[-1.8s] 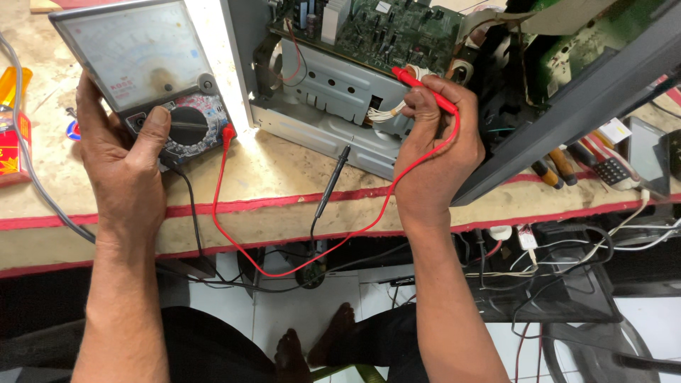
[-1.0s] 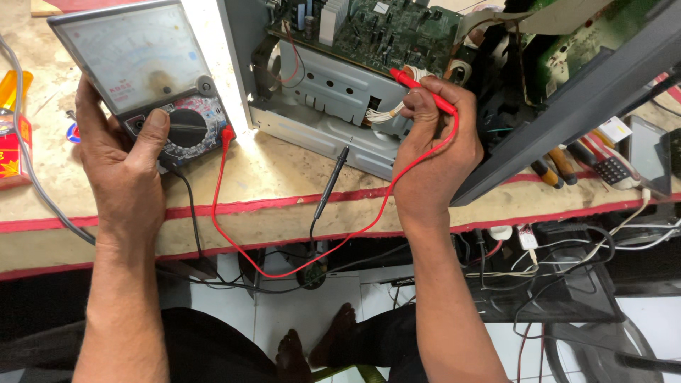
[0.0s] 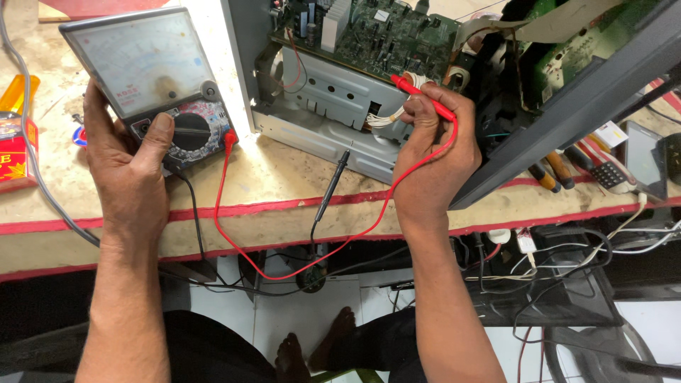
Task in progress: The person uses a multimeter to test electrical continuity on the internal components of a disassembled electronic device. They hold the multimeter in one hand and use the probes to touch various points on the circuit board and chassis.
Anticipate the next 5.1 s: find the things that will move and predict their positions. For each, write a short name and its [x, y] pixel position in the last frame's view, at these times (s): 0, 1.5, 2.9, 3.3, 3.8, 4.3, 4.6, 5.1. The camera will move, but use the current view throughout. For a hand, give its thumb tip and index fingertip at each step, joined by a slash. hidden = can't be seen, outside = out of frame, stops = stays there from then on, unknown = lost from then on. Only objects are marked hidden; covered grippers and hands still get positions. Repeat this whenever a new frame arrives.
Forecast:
red test probe with lead: [422, 97] [420, 94] [418, 94] [420, 95] [394, 130] [377, 155] [371, 157] [364, 157]
right hand: [427, 99]/[424, 93] [429, 96]/[425, 89] [423, 95]/[423, 91] [425, 96]/[422, 92] [392, 152]/[395, 144] [370, 177]/[373, 169] [364, 175]/[365, 173] [353, 178]/[357, 170]

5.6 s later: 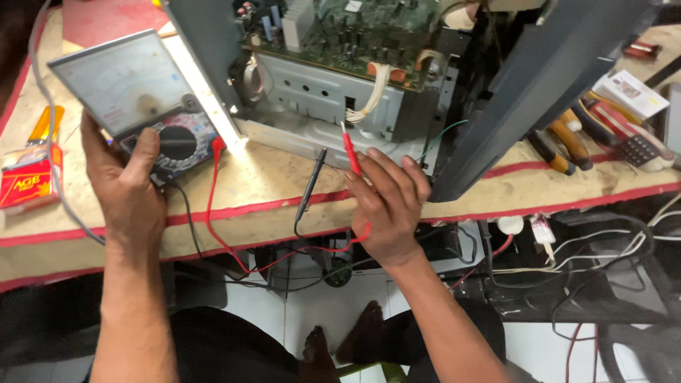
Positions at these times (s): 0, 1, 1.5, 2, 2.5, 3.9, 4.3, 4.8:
red test probe with lead: [352, 155] [360, 198] stops
right hand: [358, 178]/[349, 178] [353, 216]/[347, 209] stops

